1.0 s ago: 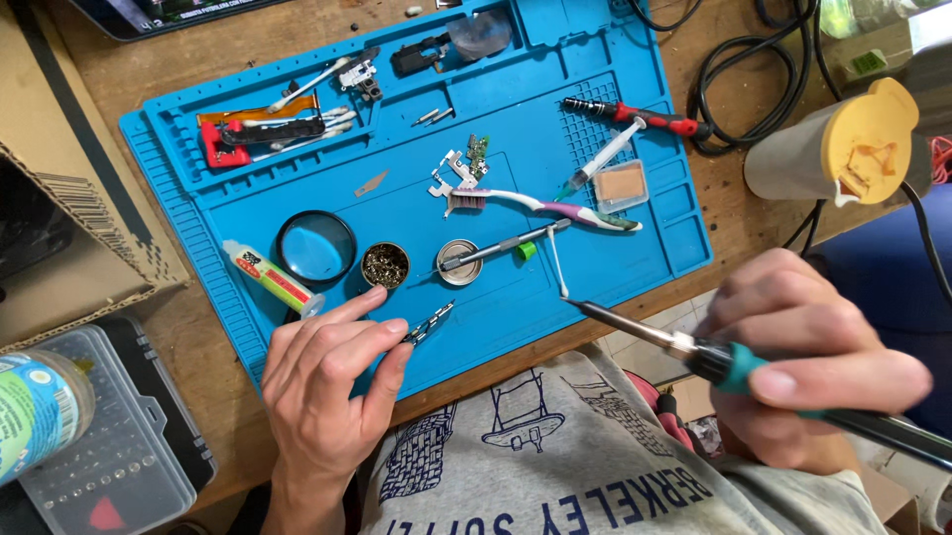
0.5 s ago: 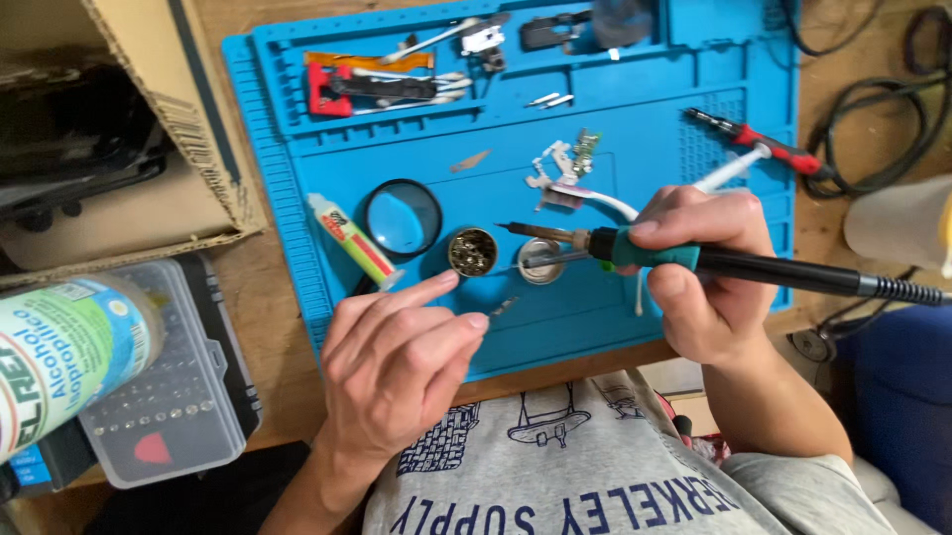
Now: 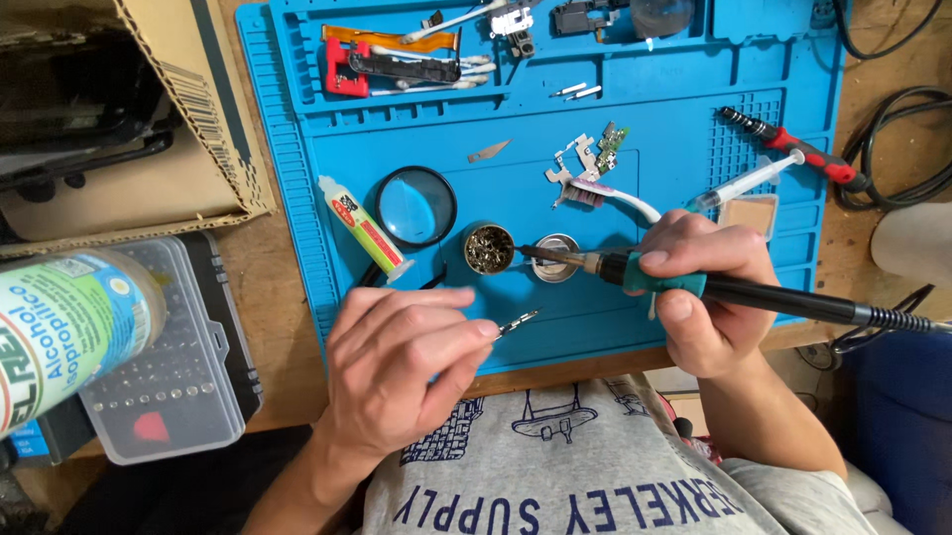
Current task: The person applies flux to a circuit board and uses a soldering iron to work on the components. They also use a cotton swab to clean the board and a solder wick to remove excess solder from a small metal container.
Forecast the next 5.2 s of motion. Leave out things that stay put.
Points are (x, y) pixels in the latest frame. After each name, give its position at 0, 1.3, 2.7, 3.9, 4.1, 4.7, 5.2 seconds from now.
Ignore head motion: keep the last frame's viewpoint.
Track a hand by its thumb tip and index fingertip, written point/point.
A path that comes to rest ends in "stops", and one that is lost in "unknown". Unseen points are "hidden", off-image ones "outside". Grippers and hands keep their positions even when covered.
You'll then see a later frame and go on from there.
soldering iron with teal grip: (669, 276) (742, 315) (713, 360) (718, 361) (705, 361) (697, 353) (702, 380)
round tin of brass wool: (488, 248) (492, 253) (543, 314) (548, 320) (551, 320) (545, 333) (534, 328)
small circuit board with metal shields: (515, 324) (549, 348) stops
flux syringe with red and green label: (364, 229) (360, 185) (378, 192) stops
left hand: (488, 336)/(485, 335) (505, 283)/(494, 239) (578, 339)/(556, 289) (580, 364)/(564, 285) (583, 361)/(572, 284) (586, 373)/(572, 304) (574, 377)/(548, 295)
right hand: (673, 299)/(661, 265) (749, 335)/(755, 294) (709, 377)/(702, 345) (711, 376)/(700, 348) (690, 379)/(694, 350) (664, 370)/(688, 331) (663, 393)/(696, 367)

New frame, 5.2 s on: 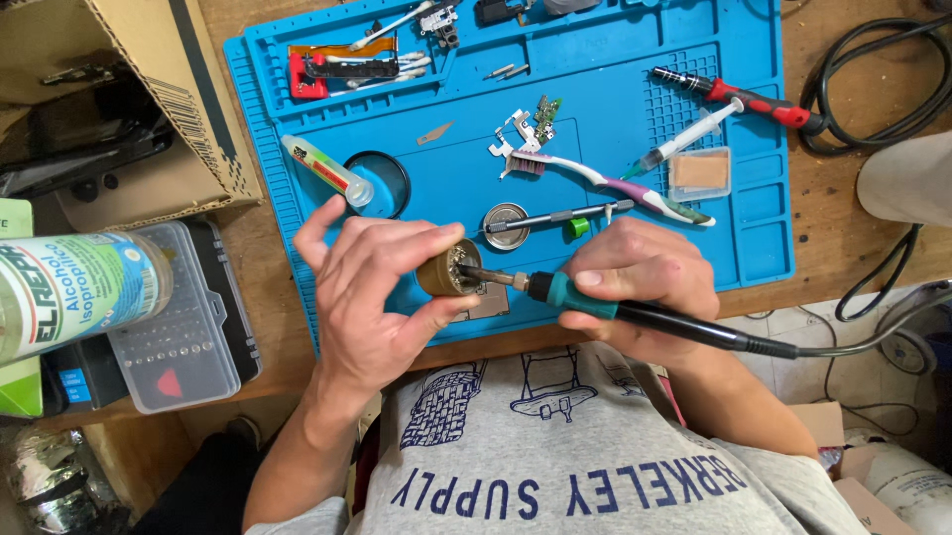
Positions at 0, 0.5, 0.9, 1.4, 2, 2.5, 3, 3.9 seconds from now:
soldering iron with teal grip: (592, 299) (601, 287) (600, 292) (607, 299) (624, 313) (612, 323) (676, 280) (836, 295)
round tin of brass wool: (451, 269) (459, 278) (461, 274) (468, 285) (463, 303) (460, 296) (460, 275) (462, 206)
left hand: (475, 302)/(453, 234) (489, 308)/(467, 248) (498, 301)/(467, 245) (500, 310)/(485, 249) (482, 345)/(481, 267) (480, 332)/(470, 259) (477, 310)/(465, 242) (475, 219)/(448, 184)
right hand: (563, 317)/(580, 284) (574, 305)/(583, 267) (574, 307)/(586, 275) (583, 320)/(588, 282) (604, 333)/(602, 295) (596, 348)/(591, 313) (673, 298)/(675, 263) (854, 320)/(860, 287)

